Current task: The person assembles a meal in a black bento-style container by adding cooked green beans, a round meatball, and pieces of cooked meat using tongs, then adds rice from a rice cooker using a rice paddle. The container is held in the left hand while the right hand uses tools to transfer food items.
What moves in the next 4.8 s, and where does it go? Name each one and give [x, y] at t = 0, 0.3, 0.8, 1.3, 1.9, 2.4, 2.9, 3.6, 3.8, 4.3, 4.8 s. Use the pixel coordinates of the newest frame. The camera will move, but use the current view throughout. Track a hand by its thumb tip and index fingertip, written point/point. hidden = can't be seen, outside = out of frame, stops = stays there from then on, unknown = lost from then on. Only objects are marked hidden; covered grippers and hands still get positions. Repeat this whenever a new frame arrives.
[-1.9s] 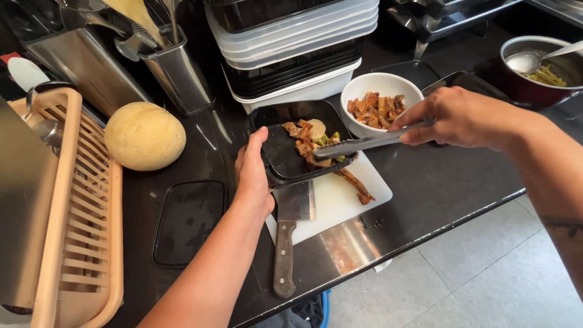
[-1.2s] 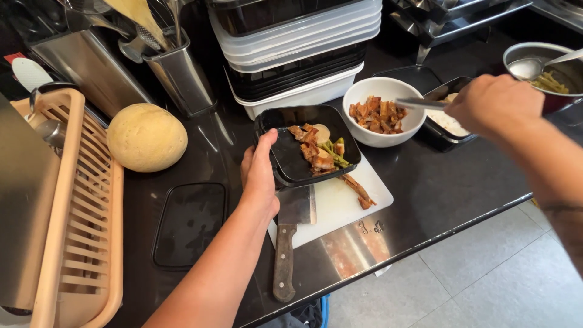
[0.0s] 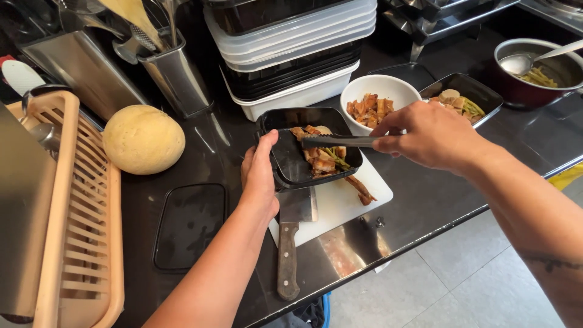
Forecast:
black bento container: [308, 146] [302, 148] [305, 151] [311, 152] [322, 148] [321, 150] [316, 147] stops
metal tongs: [357, 141] [400, 101] [407, 98] [409, 106] [411, 113] [413, 100] [409, 92] [367, 126] [371, 135] [370, 116] [367, 118]
left hand: [277, 133]/[258, 147] [269, 135]/[250, 149] [268, 139]/[263, 147] [276, 140]/[256, 153] [290, 134]/[281, 142] [290, 135]/[281, 143] [281, 133]/[277, 138] [275, 128]/[287, 138] [275, 129]/[284, 139] [273, 136]/[273, 145] [279, 128]/[281, 139]
right hand: [374, 143]/[374, 139] [422, 106]/[419, 112] [413, 105]/[430, 102] [418, 112]/[428, 106] [415, 107]/[446, 105] [423, 102]/[423, 100] [420, 95]/[421, 92] [390, 121]/[387, 128] [393, 130]/[381, 130] [386, 115]/[385, 117] [385, 119]/[382, 115]

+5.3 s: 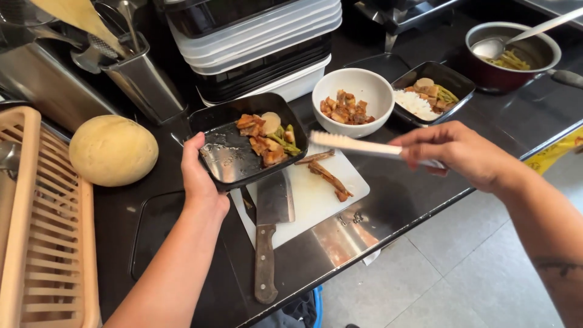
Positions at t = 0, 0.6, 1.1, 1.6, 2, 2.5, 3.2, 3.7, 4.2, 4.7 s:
black bento container: [249, 139] [255, 141] [261, 139] [264, 137] [268, 136] [248, 121] [286, 137] [344, 107] [522, 110] outside
metal tongs: [375, 149] [325, 146] [320, 143] [330, 144] [319, 145] [367, 142] [316, 190] [319, 198] hidden hidden
left hand: [203, 135]/[216, 140] [216, 134]/[222, 142] [221, 130]/[231, 136] [222, 127]/[234, 134] [227, 125]/[238, 133] [204, 113]/[220, 117] [242, 125]/[254, 131] [296, 84]/[310, 98] [469, 87]/[477, 97] outside
right hand: [410, 158]/[388, 151] [353, 152]/[364, 156] [354, 149]/[352, 140] [363, 143]/[359, 136] [351, 143]/[347, 136] [389, 159]/[393, 151] [332, 185]/[344, 172] [405, 151]/[405, 141] outside outside

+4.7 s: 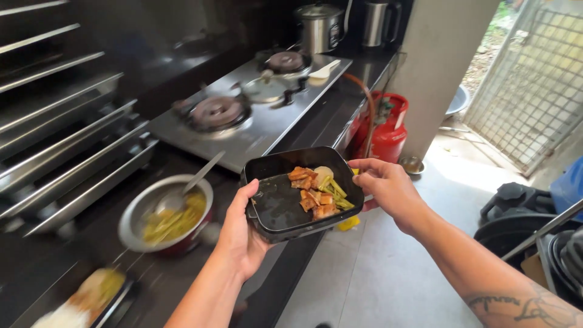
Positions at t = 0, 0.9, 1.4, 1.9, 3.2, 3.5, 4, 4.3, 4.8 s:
black bento container: [302, 191] [294, 78] [280, 70] [286, 37] [26, 24] outside outside outside outside
white rice paddle: [323, 70] [323, 70] [323, 55] [323, 41] [101, 14] [11, 28] outside outside outside
glass rice cooker lid: [319, 10] [319, 10] [319, 10] [319, 10] [319, 10] [319, 10] [319, 10] [319, 10] outside
left hand: [258, 184]/[278, 187] [271, 72]/[276, 83] [260, 65]/[266, 73] [265, 29]/[270, 41] outside/[12, 28] outside outside outside outside
right hand: [358, 179]/[345, 169] [323, 69]/[320, 66] [311, 87]/[309, 86] [333, 45]/[332, 40] [104, 12]/[109, 10] [22, 18]/[18, 12] outside outside outside

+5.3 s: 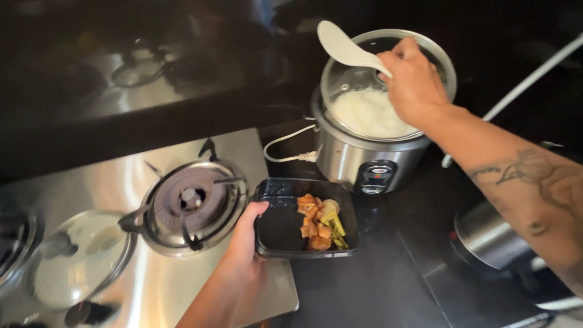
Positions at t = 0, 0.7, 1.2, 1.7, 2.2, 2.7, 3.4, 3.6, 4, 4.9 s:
black bento container: [305, 217] outside outside outside [147, 0] [126, 9] outside outside outside outside
white rice paddle: [352, 50] [364, 289] [354, 134] outside outside outside outside outside outside outside
glass rice cooker lid: [389, 84] outside [414, 186] [308, 43] [257, 124] stops
left hand: [252, 186]/[268, 189] outside unknown
right hand: [364, 45]/[357, 43] [491, 282]/[462, 257] [407, 160]/[402, 145] [294, 42]/[289, 21] [244, 5]/[244, 4] outside outside outside outside outside

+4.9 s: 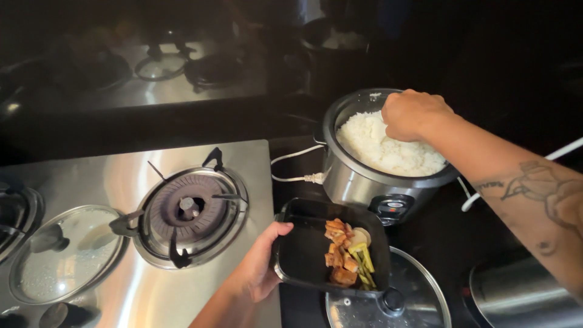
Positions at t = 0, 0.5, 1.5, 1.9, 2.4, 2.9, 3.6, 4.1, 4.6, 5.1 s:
black bento container: [332, 246] [306, 247] [225, 200] [219, 203] [227, 189] [224, 197] [228, 210] [235, 218] [238, 222] [238, 227]
white rice paddle: [379, 141] [370, 137] hidden hidden hidden [285, 132] [286, 144] [305, 143] [256, 211] [240, 208]
scoop of white rice: hidden hidden hidden hidden hidden hidden hidden [287, 127] [235, 204] [218, 221]
left hand: [290, 227]/[306, 234] [265, 229]/[283, 233] [194, 189]/[201, 191] [192, 195]/[195, 198] [200, 181]/[204, 185] [197, 188]/[205, 191] [198, 198]/[208, 204] [204, 202]/[222, 209] [206, 196]/[229, 213] [204, 199]/[230, 211]
right hand: [404, 125]/[395, 131] [377, 142]/[376, 138] [271, 115]/[273, 106] [268, 117]/[273, 123] [278, 119]/[277, 123] [282, 133]/[284, 129] [286, 143]/[287, 141] [310, 146]/[312, 140] [268, 216]/[269, 211] [255, 209]/[258, 204]

